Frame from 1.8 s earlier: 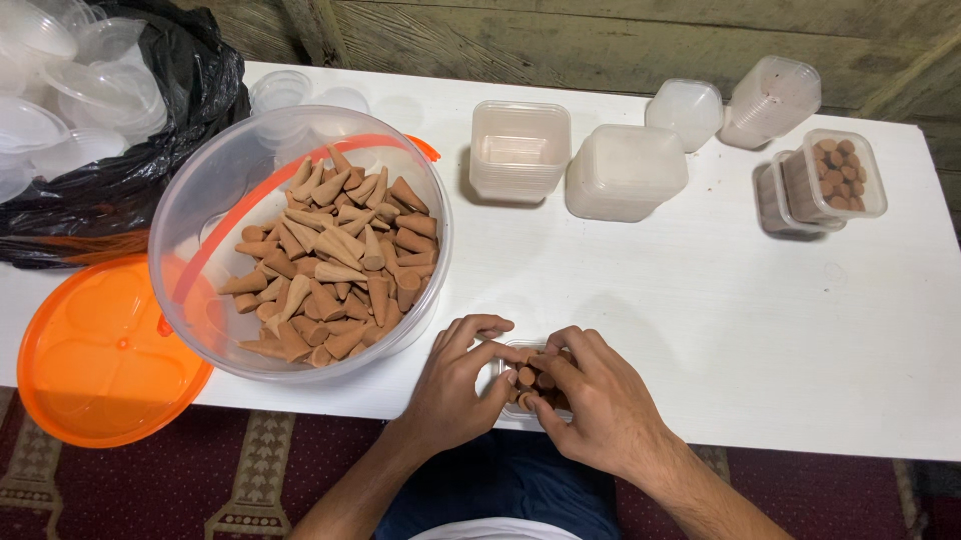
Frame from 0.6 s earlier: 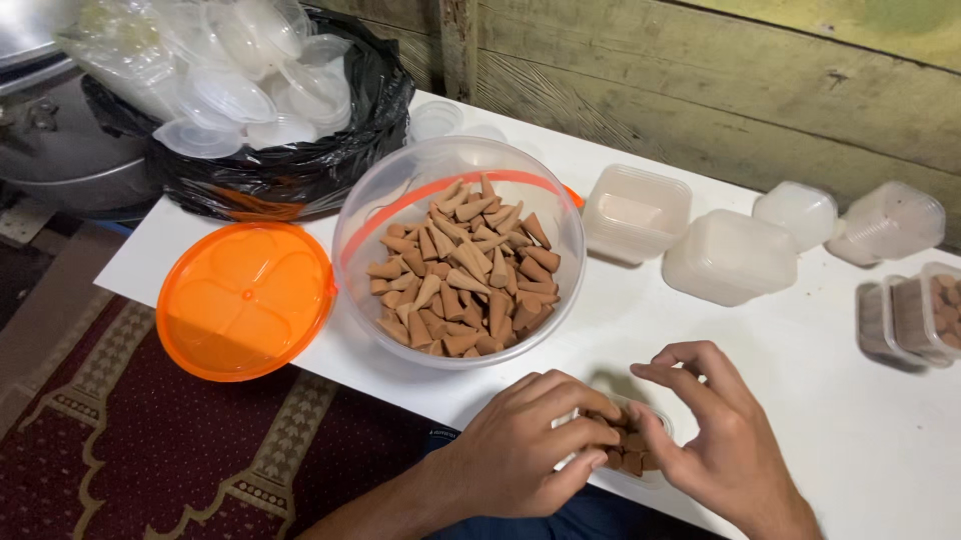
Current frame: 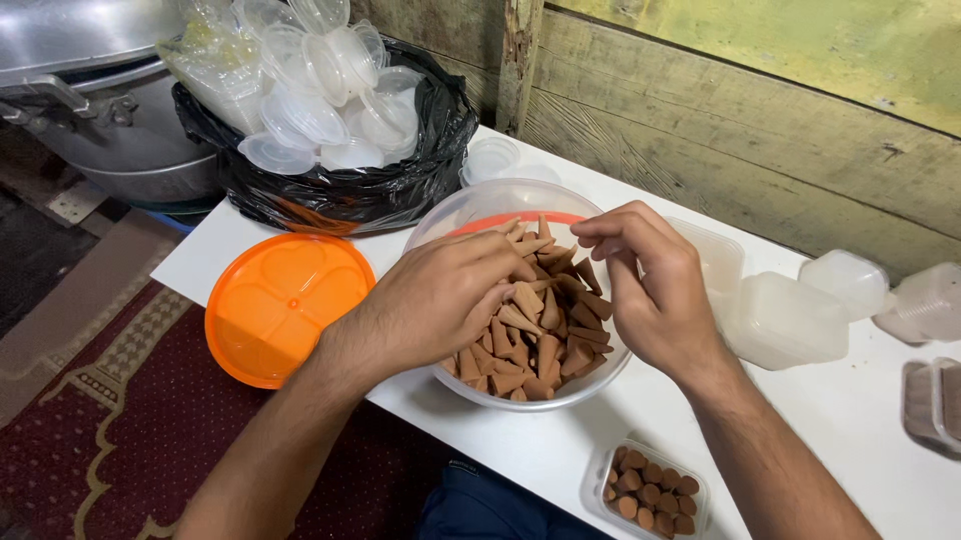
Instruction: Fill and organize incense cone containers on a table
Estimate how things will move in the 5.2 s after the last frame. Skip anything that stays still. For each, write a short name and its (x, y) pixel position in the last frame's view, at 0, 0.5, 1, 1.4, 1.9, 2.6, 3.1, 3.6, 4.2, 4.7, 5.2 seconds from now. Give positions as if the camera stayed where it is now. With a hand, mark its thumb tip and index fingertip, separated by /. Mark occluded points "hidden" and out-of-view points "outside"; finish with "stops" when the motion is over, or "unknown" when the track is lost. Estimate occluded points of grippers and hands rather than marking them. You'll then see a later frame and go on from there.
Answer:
tan incense cone: hidden (533, 243) (530, 245) (595, 352) (739, 476) (698, 468) (684, 478) (685, 483) (679, 476) (670, 459) (639, 460)
left hand: (504, 285)/(528, 281) (503, 297)/(524, 286) (492, 300)/(504, 280) (559, 363)/(569, 332) (658, 454)/(696, 459) (608, 485)/(603, 467) (609, 500)/(608, 486) outside/(642, 502) outside/(642, 496) stops
right hand: (628, 254)/(578, 236) (598, 249)/(553, 238) (589, 251)/(554, 241) (666, 318)/(652, 298) (719, 475)/(747, 480) (687, 483)/(685, 452) (674, 490)/(673, 466) (675, 496)/(674, 469) (675, 494)/(676, 463) (658, 469)/(654, 446) (633, 469)/(629, 458)

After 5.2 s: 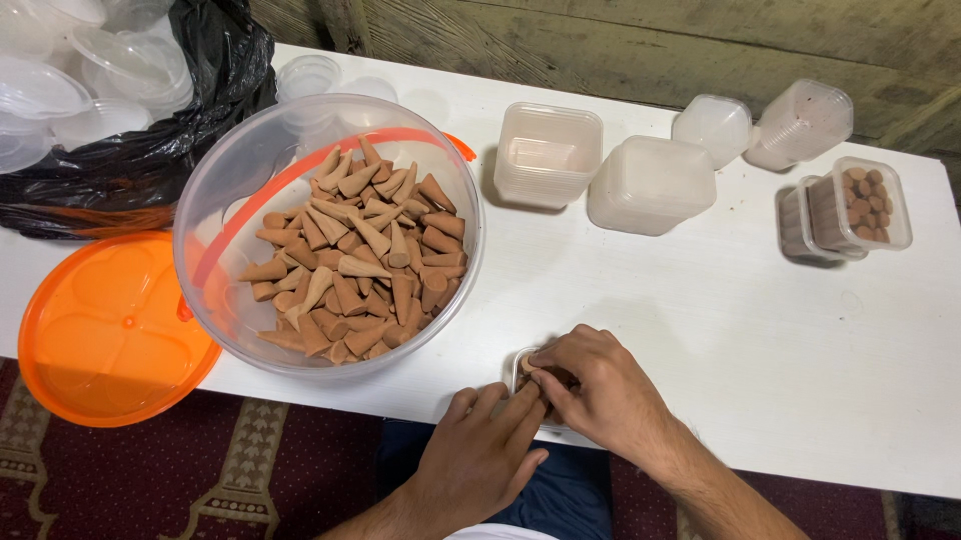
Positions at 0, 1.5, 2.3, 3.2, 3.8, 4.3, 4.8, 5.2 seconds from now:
left hand: (543, 457)/(545, 395) (545, 454)/(545, 399) (548, 455)/(546, 398) (442, 455)/(468, 414) (248, 209)/(283, 199) (285, 232)/(310, 232) (356, 266)/(364, 252) (358, 272)/(369, 251)
right hand: (532, 373)/(527, 363) (564, 386)/(526, 367) (572, 383)/(529, 359) (597, 296)/(548, 284) (426, 175)/(371, 173) (416, 181)/(368, 192) stops

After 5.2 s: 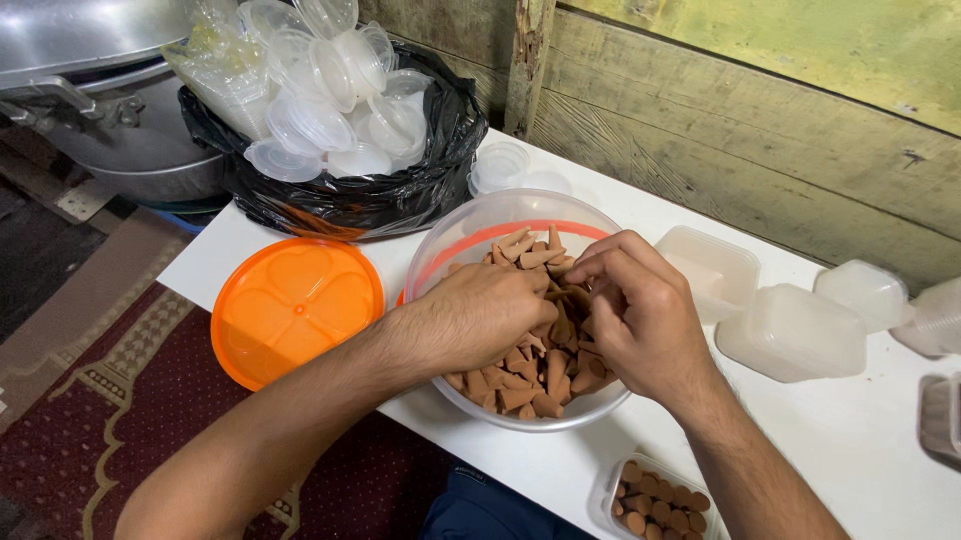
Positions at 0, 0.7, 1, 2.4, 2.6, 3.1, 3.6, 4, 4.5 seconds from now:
tan incense cone: hidden (671, 429) (731, 504) (631, 496) (633, 497) (626, 496) stops
left hand: (522, 335)/(534, 320) (679, 430)/(693, 429) (757, 527)/(758, 525) (626, 456)/(644, 449) (622, 465)/(645, 452) (618, 471)/(641, 454) (616, 483)/(643, 454) (621, 490)/(644, 443) (619, 495)/(631, 430)
right hand: (607, 283)/(571, 284) (709, 439)/(696, 414) (735, 483)/(706, 460) (640, 509)/(631, 500) (649, 510)/(638, 504) (650, 509)/(630, 503) (660, 517)/(635, 501) (667, 528)/(633, 508) (678, 518)/(647, 493)

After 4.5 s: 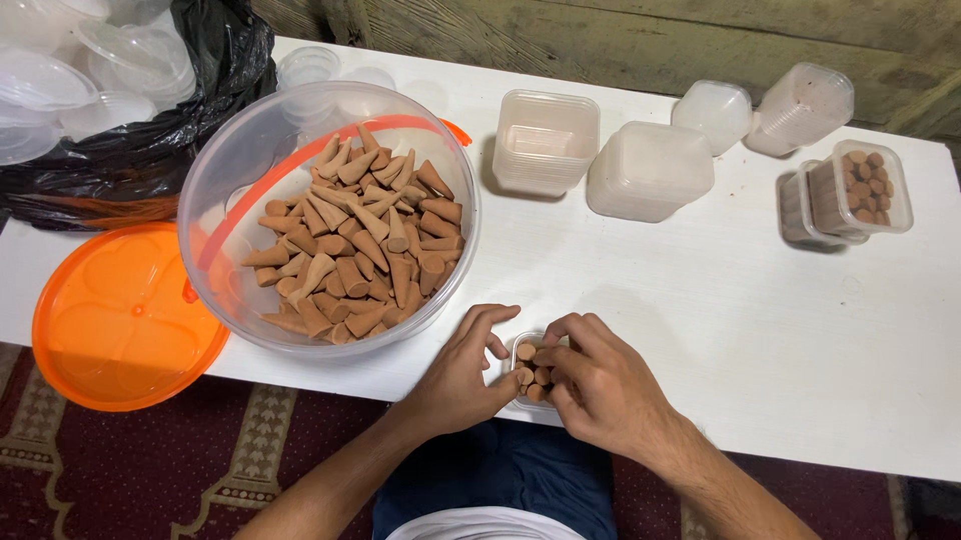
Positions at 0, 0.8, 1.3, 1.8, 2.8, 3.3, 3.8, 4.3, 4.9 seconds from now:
stack of clear rectangular lids: (650, 171) (650, 171) (650, 171) (650, 171) (648, 217) (616, 275) stops
left hand: (519, 377)/(519, 314) (519, 365)/(511, 311) (497, 338)/(494, 302) (523, 314)/(513, 287) (598, 228)/(574, 221) (583, 328)/(562, 235) (598, 310)/(590, 215) stops
right hand: (569, 378)/(539, 366) (598, 367)/(572, 351) (602, 367)/(576, 348) (652, 275)/(663, 252) (747, 234)/(689, 217) (661, 317)/(681, 267) (646, 321)/(652, 290) (649, 324)/(647, 316) (634, 322)/(632, 311)

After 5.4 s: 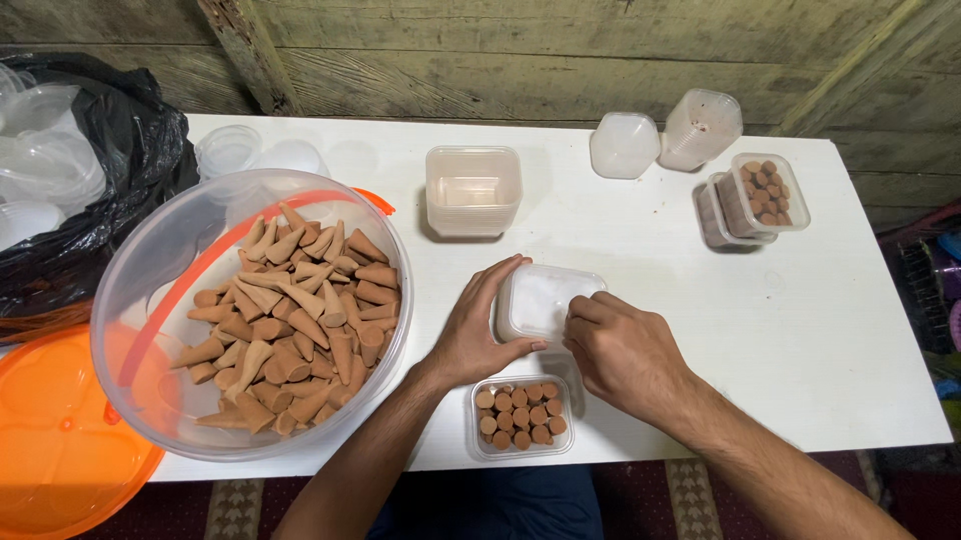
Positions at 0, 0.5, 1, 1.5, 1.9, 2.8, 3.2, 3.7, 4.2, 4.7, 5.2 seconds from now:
stack of clear rectangular lids: (548, 307) (549, 307) (549, 304) (553, 306) (553, 307) (564, 296) (578, 221) (564, 203) stops
clear rectangular lid: (557, 299) (558, 298) (561, 293) (552, 402) (520, 413) stops
left hand: (544, 347)/(521, 259) (547, 347)/(519, 257) (544, 344)/(516, 257) (539, 344)/(519, 258) (488, 291)/(492, 248) (496, 327)/(506, 299) (514, 278)/(531, 254) (507, 283)/(521, 251) (473, 385)/(484, 372) (467, 388)/(476, 402) (474, 387)/(477, 402)
right hand: (578, 336)/(576, 341) (578, 335)/(577, 338) (586, 333)/(579, 328) (573, 449)/(586, 445) (539, 443)/(549, 451) (583, 343)/(613, 315) (593, 269)/(624, 248) (585, 251)/(611, 231) (560, 382)/(549, 375) (543, 370)/(536, 377) (545, 368)/(540, 380)

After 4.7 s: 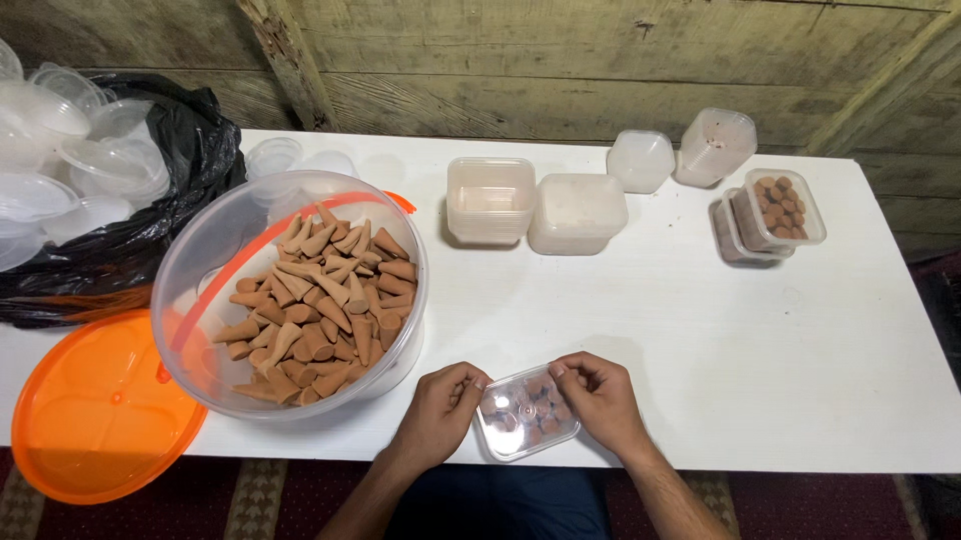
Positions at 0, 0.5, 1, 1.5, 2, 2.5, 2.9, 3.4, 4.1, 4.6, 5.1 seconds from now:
small clear box of incense cones: (527, 414) (525, 411) (517, 410) (519, 410) (517, 397) (522, 399) (517, 402) (523, 408) (524, 409) (525, 405) (532, 404)
clear rectangular lid: (527, 411) (526, 408) (517, 406) (519, 407) (517, 394) (522, 396) (517, 399) (523, 405) (524, 406) (525, 402) (532, 401)
left hand: (479, 379)/(488, 394) (486, 379)/(488, 394) (494, 350)/(498, 361) (491, 358)/(498, 364) (489, 351)/(491, 363) (486, 366)/(484, 382) (515, 350)/(521, 355) (505, 354)/(513, 353) (516, 348)/(520, 359) (513, 347)/(512, 357) (513, 349)/(512, 353)
right hand: (555, 369)/(548, 376) (557, 368)/(552, 380) (526, 377)/(519, 382) (524, 377)/(520, 381) (542, 352)/(535, 348) (553, 348)/(540, 340) (545, 363)/(536, 348) (550, 347)/(537, 337) (544, 353)/(533, 348) stops

